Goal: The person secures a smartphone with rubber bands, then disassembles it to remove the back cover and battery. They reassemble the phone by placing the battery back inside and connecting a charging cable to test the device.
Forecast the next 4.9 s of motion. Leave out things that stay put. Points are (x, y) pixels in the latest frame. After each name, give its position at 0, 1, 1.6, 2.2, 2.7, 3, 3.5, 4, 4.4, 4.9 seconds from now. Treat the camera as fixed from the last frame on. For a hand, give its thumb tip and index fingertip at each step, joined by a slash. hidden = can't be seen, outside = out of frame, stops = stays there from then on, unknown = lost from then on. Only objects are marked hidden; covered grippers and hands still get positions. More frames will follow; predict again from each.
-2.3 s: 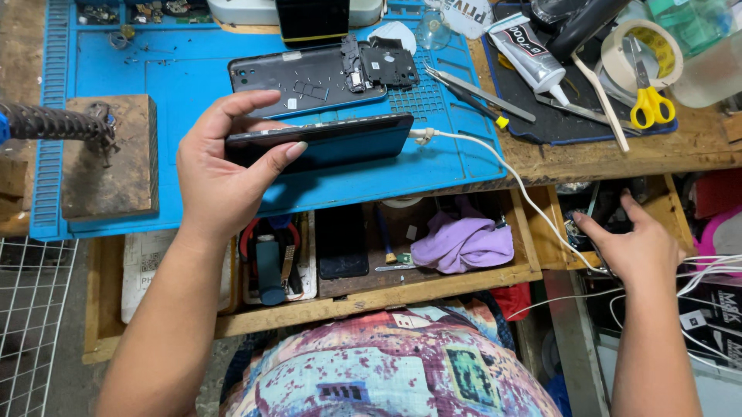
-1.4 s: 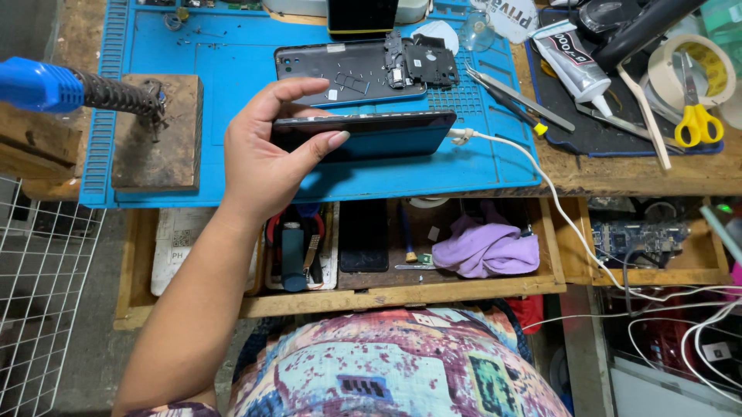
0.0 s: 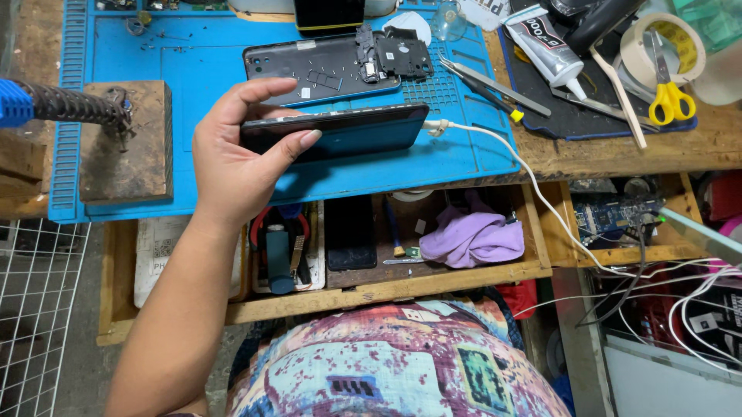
smartphone in green case: (703, 235) (595, 222) (602, 219) (628, 218) (640, 224) (635, 225) (624, 220) (653, 227) (619, 305) (370, 250)
dark cable with green light: (635, 276) (635, 276) (635, 276) (643, 267) (670, 272) (654, 276) hidden hidden hidden hidden
right hand: (657, 269)/(680, 250) (586, 255)/(591, 205) (644, 233)/(645, 200) (665, 224)/(668, 209) (682, 256)/(674, 252) (684, 253)/(679, 247) (629, 244)/(666, 205) (640, 268)/(664, 212) (616, 352)/(586, 261) (387, 288)/(400, 227)

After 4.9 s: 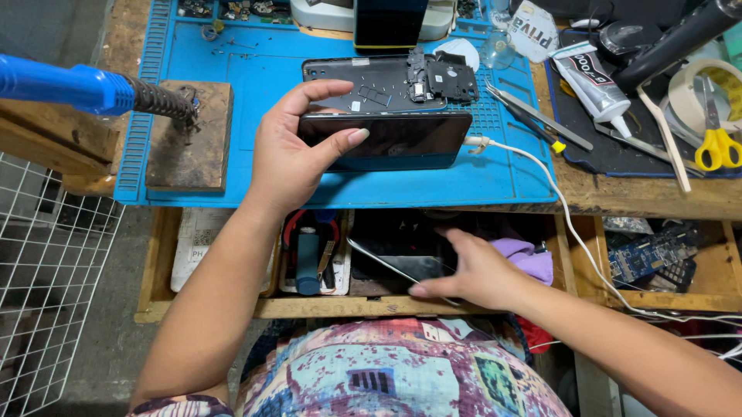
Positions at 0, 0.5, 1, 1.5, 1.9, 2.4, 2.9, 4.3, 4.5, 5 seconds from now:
smartphone in green case: (402, 255) (380, 223) hidden hidden hidden hidden hidden hidden hidden hidden
right hand: (416, 293)/(433, 236) (391, 216)/(388, 204) (381, 178)/(373, 177) (348, 157)/(344, 150) (348, 166)/(344, 154) (353, 210)/(348, 181) (357, 227)/(353, 187) (524, 370)/(505, 359) (522, 355)/(511, 349) (481, 159)/(486, 144)

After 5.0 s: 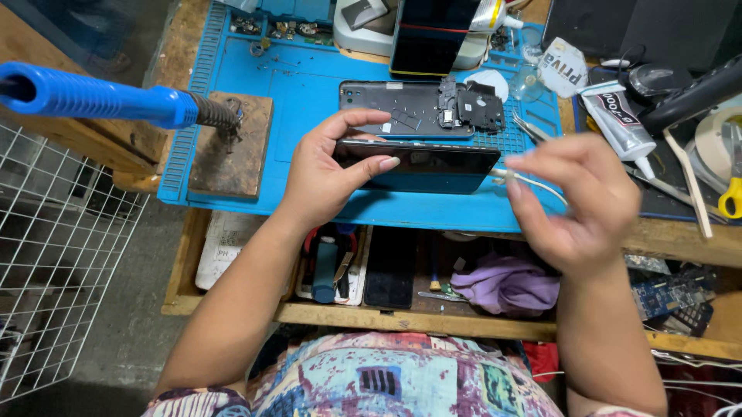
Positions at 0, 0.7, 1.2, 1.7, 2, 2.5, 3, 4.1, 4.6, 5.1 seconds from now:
white charging cable: (550, 190) (550, 190) (550, 190) (550, 190) (550, 190) (550, 190) (550, 190) (550, 190) (550, 190) (500, 169)
right hand: (512, 188)/(519, 175) (470, 176)/(479, 137) (469, 180)/(480, 135) (465, 182)/(481, 132) (463, 185)/(480, 134) (479, 168)/(478, 140) (433, 193)/(483, 137) (498, 156)/(499, 140) (474, 184)/(497, 145) (499, 174)/(507, 162)

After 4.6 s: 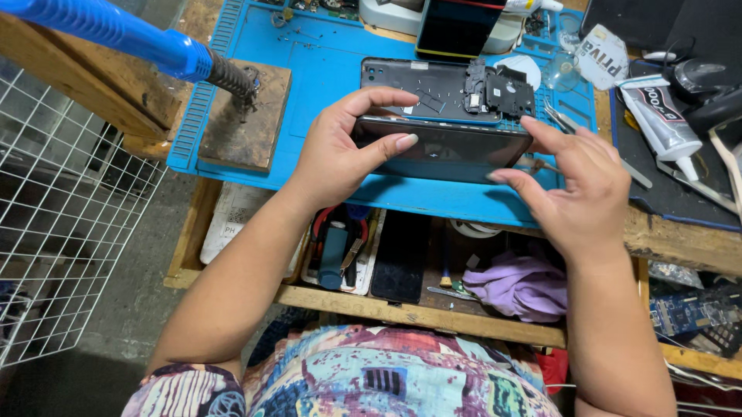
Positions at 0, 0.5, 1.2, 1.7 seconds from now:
white charging cable: (545, 166) (527, 161) (523, 169) (535, 165)
left hand: (411, 145)/(413, 104) (411, 142)/(413, 103) (420, 136)/(423, 114) (427, 134)/(430, 115)
right hand: (497, 177)/(526, 136) (524, 169)/(534, 156) (527, 177)/(531, 163) (537, 171)/(549, 164)

